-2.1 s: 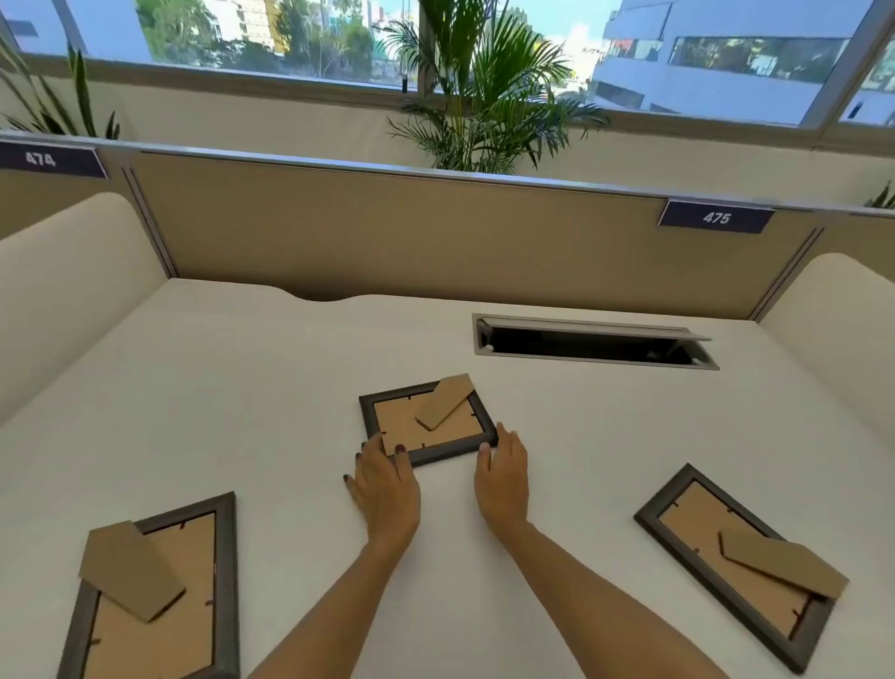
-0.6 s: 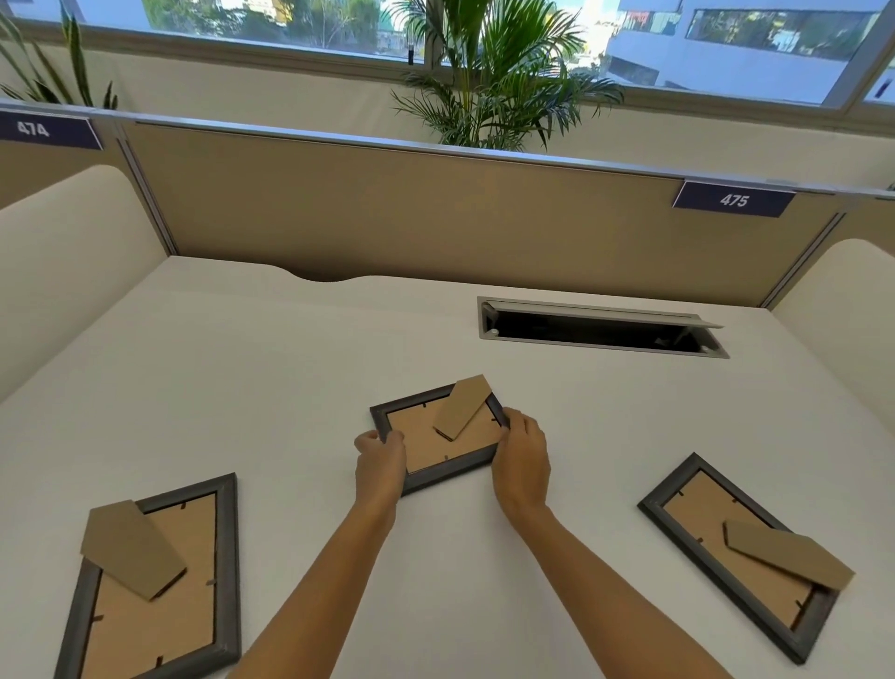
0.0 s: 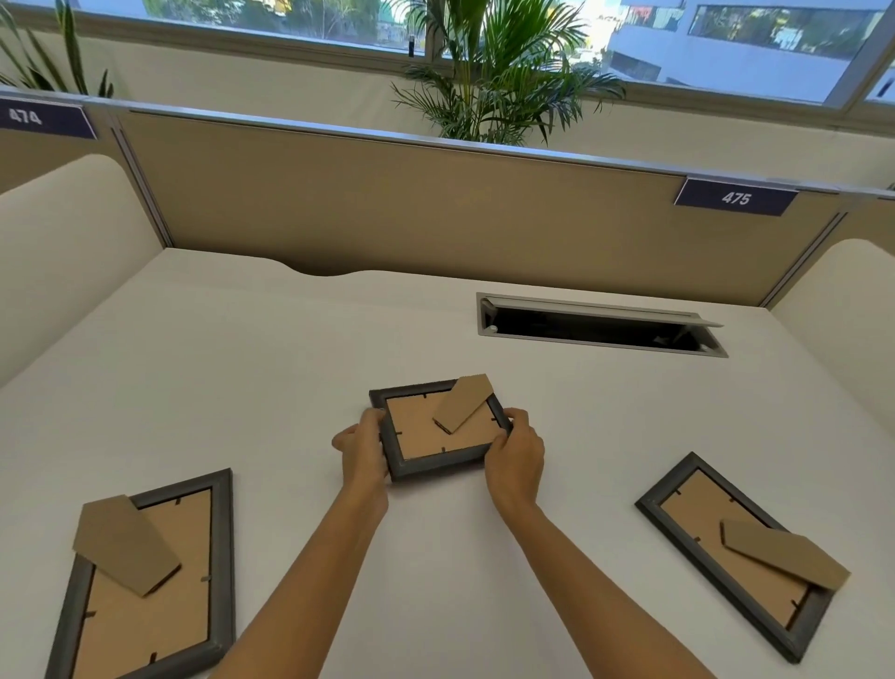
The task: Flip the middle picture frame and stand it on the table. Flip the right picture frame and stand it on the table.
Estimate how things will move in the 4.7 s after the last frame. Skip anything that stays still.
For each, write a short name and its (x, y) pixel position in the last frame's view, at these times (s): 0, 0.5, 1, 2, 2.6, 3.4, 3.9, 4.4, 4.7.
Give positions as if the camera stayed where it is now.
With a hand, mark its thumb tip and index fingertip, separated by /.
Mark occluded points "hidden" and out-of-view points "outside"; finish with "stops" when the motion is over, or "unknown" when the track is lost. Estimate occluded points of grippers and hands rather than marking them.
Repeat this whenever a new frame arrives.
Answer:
brown picture frame with flower picture: (439, 427) (440, 393) (464, 406) (477, 387) stops
black picture frame with birthday picture: (738, 552) (738, 552) (738, 552) (738, 552) (738, 552) (738, 552) (733, 536) (714, 528) (697, 502)
left hand: (387, 413)/(376, 425) (431, 378)/(433, 375) (384, 388)/(405, 388) (405, 377)/(419, 377) (418, 397)/(393, 382) (619, 520)/(599, 470) (662, 519)/(648, 483) (644, 481)/(651, 488) (669, 482)/(686, 480)
right hand: (507, 435)/(508, 412) (459, 445)/(470, 420) (483, 436)/(484, 415) (490, 414)/(494, 397) (511, 409)/(544, 391) (731, 592)/(771, 580) (721, 609)/(761, 589) (708, 607)/(753, 598) (736, 599)/(750, 579)

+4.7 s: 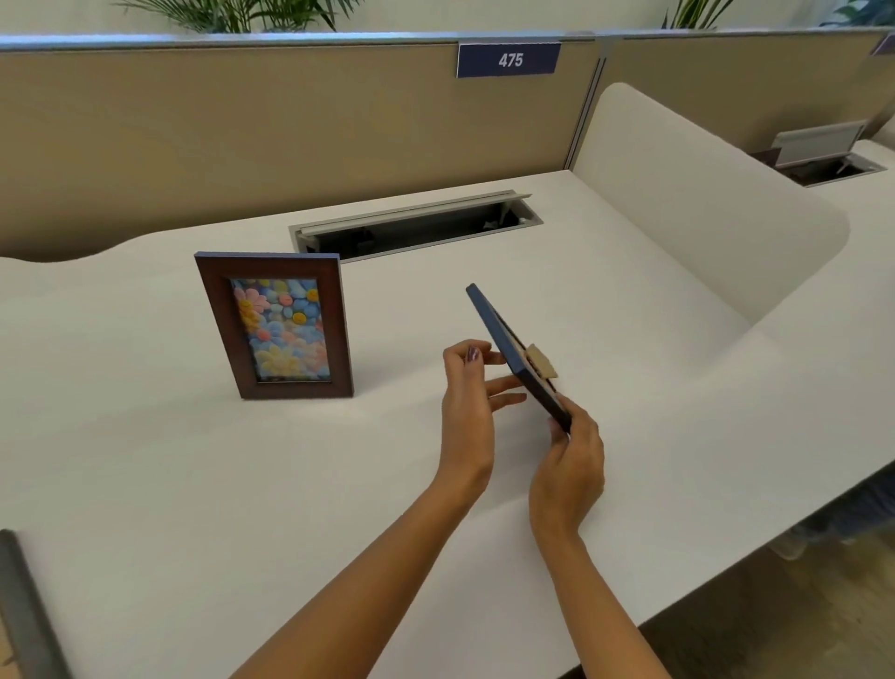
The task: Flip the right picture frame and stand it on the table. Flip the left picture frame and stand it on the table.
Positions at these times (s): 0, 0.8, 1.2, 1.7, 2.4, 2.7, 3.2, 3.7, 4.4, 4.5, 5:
black picture frame with birthday picture: (520, 358) (514, 375) (505, 370) (552, 341) (589, 331) (512, 372) stops
brown picture frame with emoji picture: (22, 616) (22, 616) (22, 616) (22, 616) (22, 616) (22, 616) (22, 616) (22, 616) outside outside outside
left hand: (473, 351)/(491, 343) (436, 348)/(443, 364) (438, 352)/(461, 366) (437, 371)/(441, 364) (446, 430)/(437, 385) (437, 428)/(438, 392) (281, 436)/(286, 403) outside outside outside outside
right hand: (561, 423)/(569, 403) (535, 426)/(537, 407) (527, 420)/(525, 403) (568, 395)/(567, 378) (601, 383)/(606, 373) (556, 414)/(598, 404) (333, 468)/(328, 449) (84, 659)/(48, 619) (92, 674)/(17, 659) (93, 667)/(25, 656) (110, 580)/(56, 578)

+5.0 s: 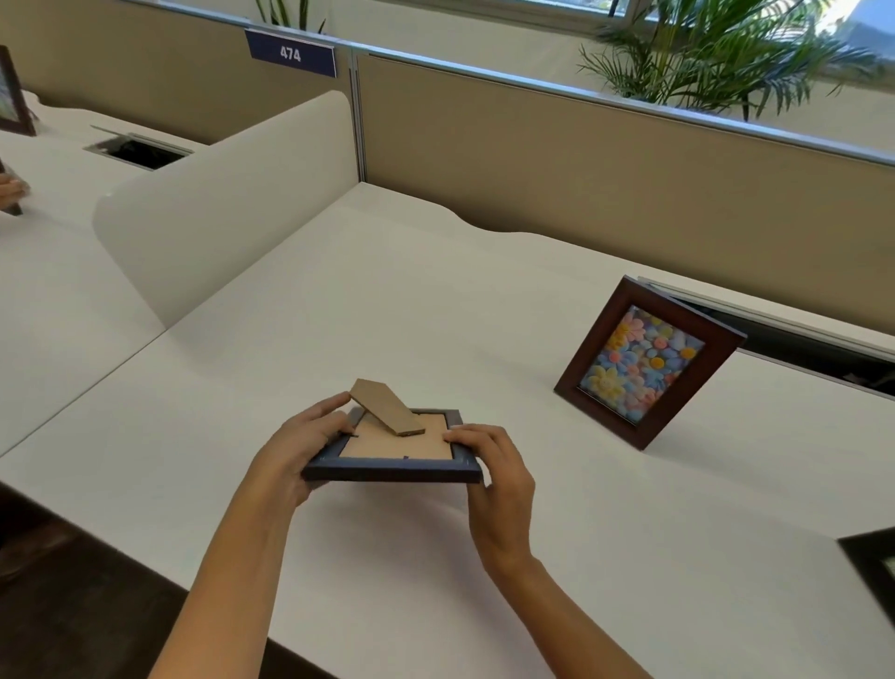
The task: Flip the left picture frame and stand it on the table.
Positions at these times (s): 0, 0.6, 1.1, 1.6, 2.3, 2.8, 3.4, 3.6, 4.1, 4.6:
brown picture frame with emoji picture: (396, 444) (445, 421) (451, 410) (446, 400) (443, 395) (442, 395) (425, 293) (411, 246) (390, 204) (381, 206)
left hand: (354, 429)/(359, 395) (396, 382)/(408, 367) (382, 374)/(421, 367) (378, 376)/(424, 375) (364, 391)/(381, 377) (395, 433)/(395, 418) (365, 308)/(372, 294) (355, 259)/(362, 246) (347, 212)/(352, 203) (341, 214)/(346, 205)
right hand: (464, 455)/(453, 431) (502, 419)/(496, 405) (501, 401)/(494, 389) (493, 392)/(488, 385) (509, 409)/(503, 396) (496, 415)/(492, 399) (461, 336)/(462, 325) (441, 288)/(444, 278) (414, 233)/(417, 228) (404, 230)/(409, 225)

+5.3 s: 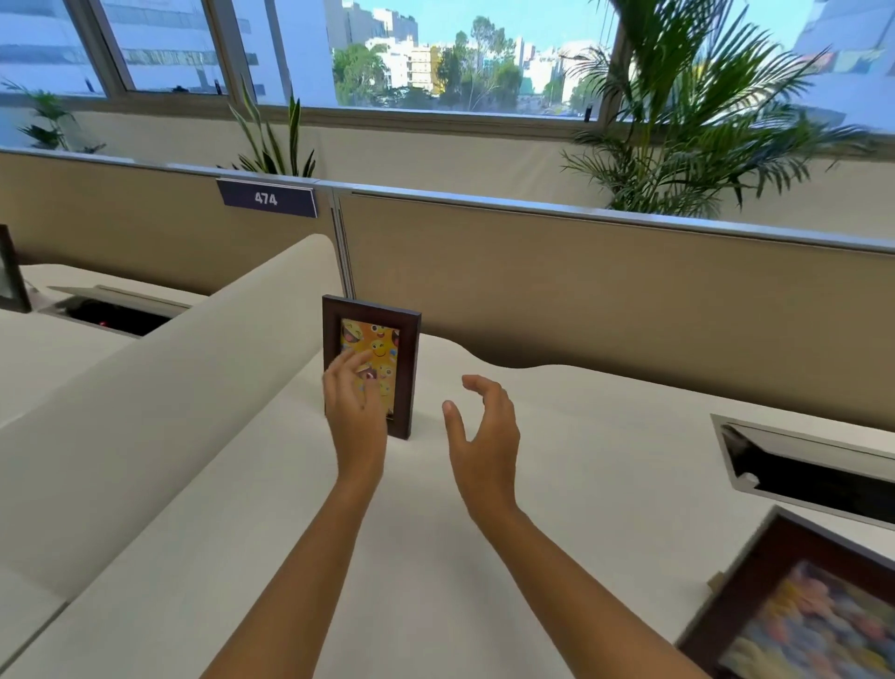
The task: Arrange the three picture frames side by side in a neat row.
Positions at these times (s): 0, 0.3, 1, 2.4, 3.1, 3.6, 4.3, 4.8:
brown picture frame with flower picture: (811, 616) (811, 616) (811, 616) (482, 395) (469, 391) (468, 391) (460, 386) (460, 386)
left hand: (366, 374)/(371, 351) (487, 416)/(500, 392) (719, 617)/(728, 581) (417, 451)/(404, 420) (435, 459)/(408, 430) (433, 463)/(408, 433) (481, 498)/(442, 461) (807, 634)/(757, 546)
right hand: (446, 401)/(464, 377) (548, 454)/(554, 426) outside (521, 426)/(537, 413) (508, 415)/(520, 401) (506, 423)/(519, 405) (581, 454)/(591, 421) outside

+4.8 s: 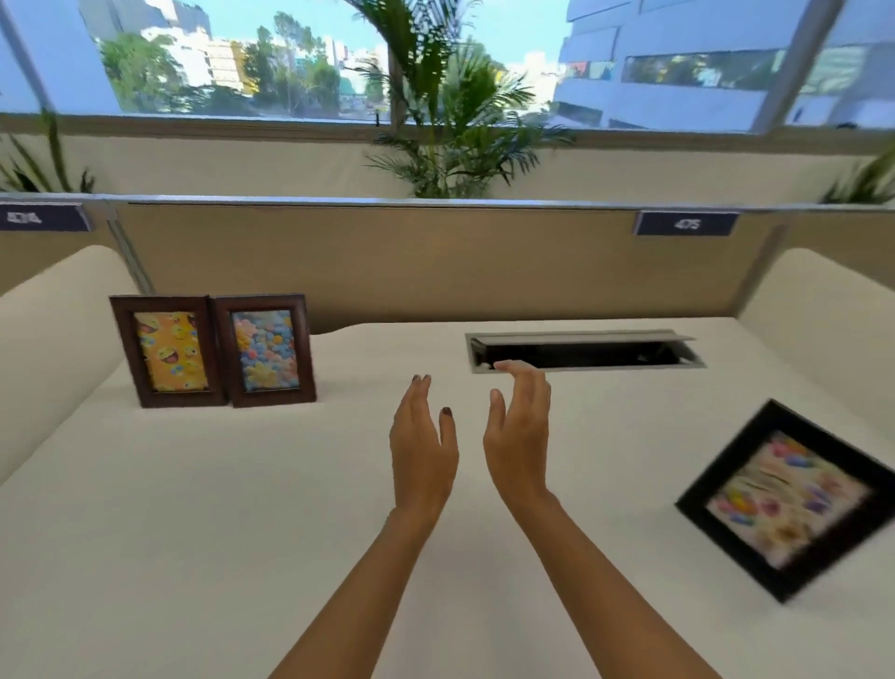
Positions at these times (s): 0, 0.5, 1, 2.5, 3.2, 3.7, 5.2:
black picture frame with birthday picture: (787, 498) (787, 498) (799, 512) (426, 376) (378, 348) (369, 348) (364, 345)
left hand: (447, 408)/(426, 375) (684, 488)/(672, 459) (731, 460)/(732, 454) (375, 410)/(368, 391) (347, 405)/(316, 383) (320, 413)/(289, 394) (322, 415)/(286, 403)
right hand: (499, 390)/(499, 366) (853, 576)/outside (842, 575)/(868, 572) (463, 401)/(466, 387) (411, 366)/(416, 357) (403, 363)/(407, 354) (405, 382)/(413, 367)

